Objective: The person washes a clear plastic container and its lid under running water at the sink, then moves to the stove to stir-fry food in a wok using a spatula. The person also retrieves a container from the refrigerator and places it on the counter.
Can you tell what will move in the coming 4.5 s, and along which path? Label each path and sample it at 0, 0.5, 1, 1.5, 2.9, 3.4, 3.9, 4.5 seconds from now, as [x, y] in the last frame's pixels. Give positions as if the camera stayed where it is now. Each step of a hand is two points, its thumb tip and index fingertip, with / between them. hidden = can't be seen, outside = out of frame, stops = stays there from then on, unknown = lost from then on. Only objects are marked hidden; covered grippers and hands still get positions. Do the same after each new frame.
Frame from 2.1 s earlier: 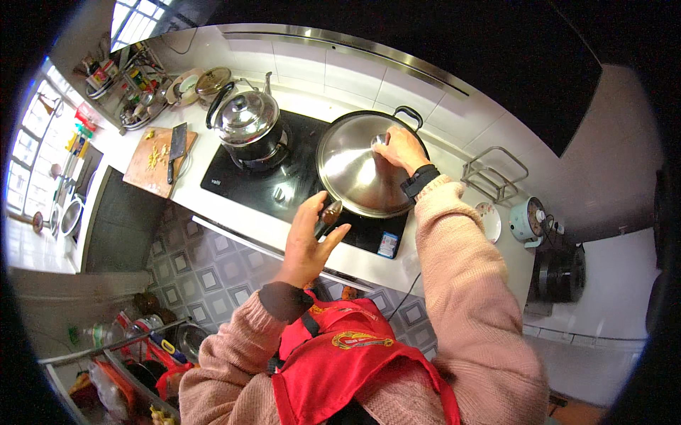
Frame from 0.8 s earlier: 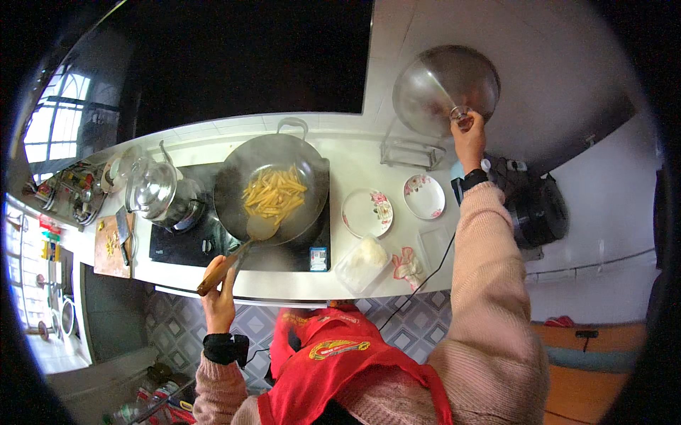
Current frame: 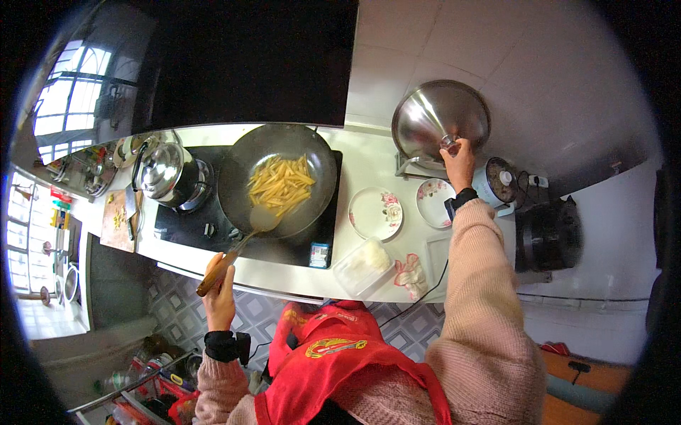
metal spatula with wooden handle: [238, 248] [286, 242] [320, 212] [316, 208] [298, 166] [271, 209] [292, 196] [321, 184]
yellow vegetable strips: [280, 184] [280, 184] [280, 184] [268, 184] [275, 175] [265, 176] [279, 177] [275, 177]
left hand: [231, 271]/[221, 256] [301, 267]/[295, 245] [249, 272]/[242, 247] stops
right hand: [444, 149]/[456, 142] [327, 244]/[319, 249] [361, 225]/[350, 215] [358, 228]/[340, 214] [335, 185]/[320, 172] [298, 229]/[295, 213] [326, 217]/[319, 202] [355, 196]/[341, 183]

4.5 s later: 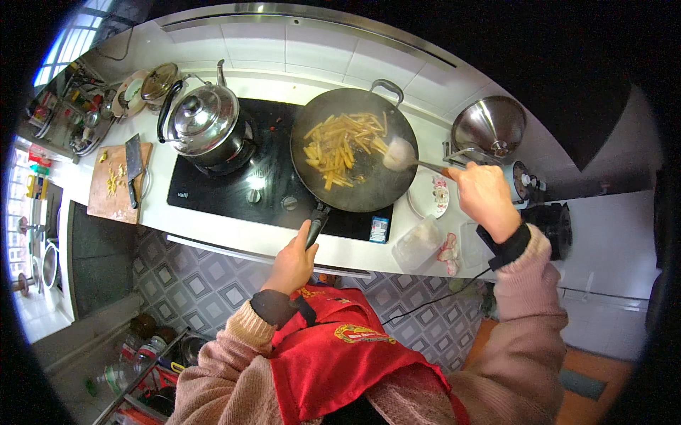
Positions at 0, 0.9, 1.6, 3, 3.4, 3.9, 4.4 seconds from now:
metal spatula with wooden handle: [428, 165] [377, 180] [379, 186] [375, 178] [373, 150] [395, 154] [365, 178]
yellow vegetable strips: [343, 145] [342, 132] [351, 152] [329, 140] [335, 134] [335, 151] [335, 140]
left hand: [316, 247]/[306, 221] [316, 247]/[306, 221] [316, 245]/[306, 220] [291, 209]/[284, 202] [293, 209]/[288, 202] [288, 213]/[281, 203] [314, 251]/[311, 241]
right hand: [464, 183]/[449, 168] [412, 210]/[403, 210] [403, 222]/[393, 227] [417, 196]/[414, 185] [406, 174]/[404, 159] [434, 168]/[430, 161] [398, 207]/[397, 194]

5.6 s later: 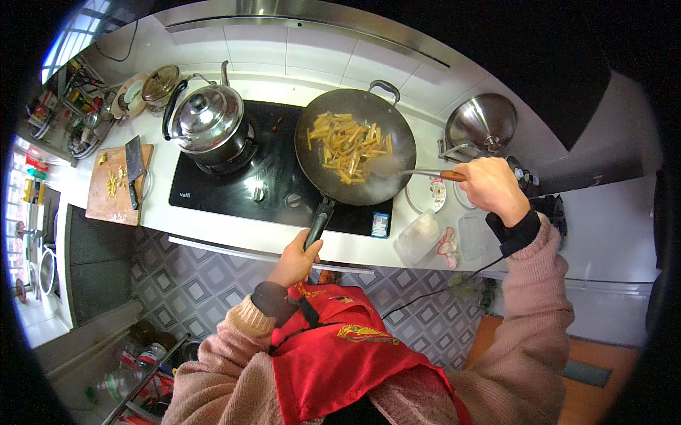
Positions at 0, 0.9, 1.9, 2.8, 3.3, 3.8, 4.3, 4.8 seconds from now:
metal spatula with wooden handle: [420, 172] [424, 168] [387, 170] [422, 156] [392, 141] [420, 140] [404, 185] [381, 144]
yellow vegetable strips: [349, 146] [333, 143] [346, 148] [339, 146] [332, 135] [339, 144] [333, 147] [343, 136]
right hand: [465, 185]/[460, 173] [462, 177]/[453, 165] [407, 196]/[392, 204] [458, 166]/[453, 158] [430, 160]/[424, 148] [457, 152]/[441, 140] [449, 195]/[434, 187] [410, 169]/[405, 154]

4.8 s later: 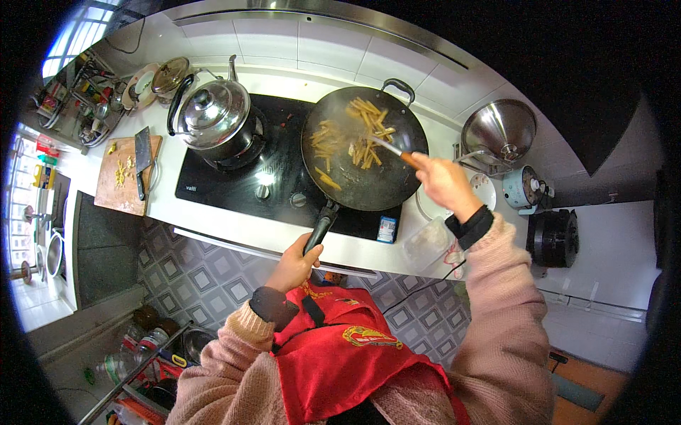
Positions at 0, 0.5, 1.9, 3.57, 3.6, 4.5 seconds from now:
metal spatula with wooden handle: [390, 148] [413, 139] [392, 204] [376, 181] [376, 180] [387, 186]
yellow vegetable strips: [351, 137] [348, 146] [359, 159] [345, 135] [348, 135] [361, 153]
right hand: [419, 176]/[416, 159] [456, 156]/[447, 148] [413, 238]/[401, 244] [402, 212]/[403, 200] [398, 210]/[400, 200] [396, 214]/[387, 216]

